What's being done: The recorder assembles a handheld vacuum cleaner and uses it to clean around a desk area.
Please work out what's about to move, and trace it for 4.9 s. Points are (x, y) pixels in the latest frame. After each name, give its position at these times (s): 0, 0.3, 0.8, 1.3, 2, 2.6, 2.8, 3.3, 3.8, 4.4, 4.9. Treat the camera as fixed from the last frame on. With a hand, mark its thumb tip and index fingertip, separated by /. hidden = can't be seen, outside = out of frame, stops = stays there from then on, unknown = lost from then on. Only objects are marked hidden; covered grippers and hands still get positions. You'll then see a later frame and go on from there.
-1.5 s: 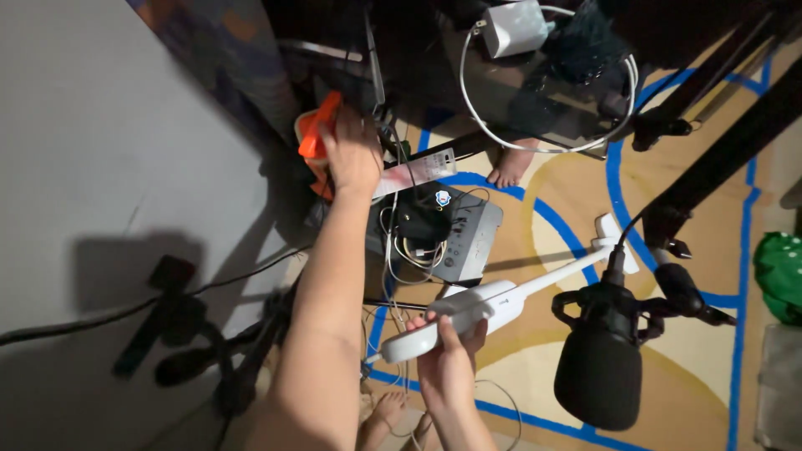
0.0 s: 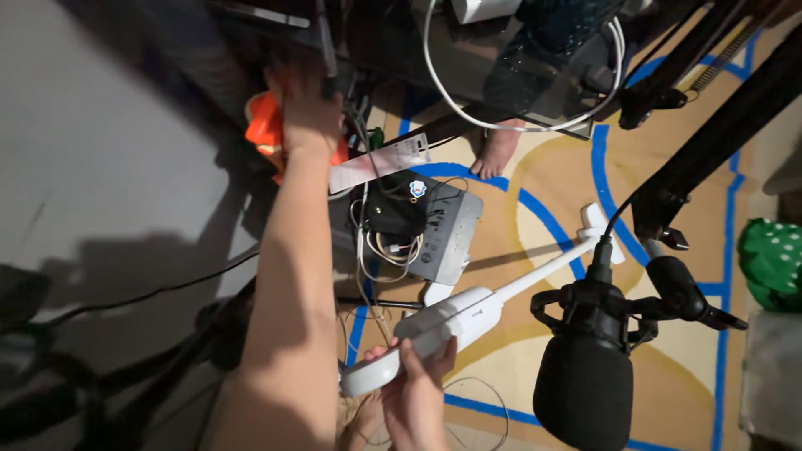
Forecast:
yellow coin battery pack: (380, 163) (380, 163) (380, 163) (380, 163) (380, 163) (373, 133) (355, 115) (315, 221) (414, 20) (408, 14) (408, 14)
left hand: (342, 115)/(336, 93) (331, 106)/(325, 92) (330, 96)/(319, 72) (328, 101)/(318, 81) (355, 139)/(346, 115) (374, 160)/(354, 123) (371, 131)/(365, 115) (317, 188)/(309, 167) outside (326, 5)/outside (344, 112)/(331, 94)

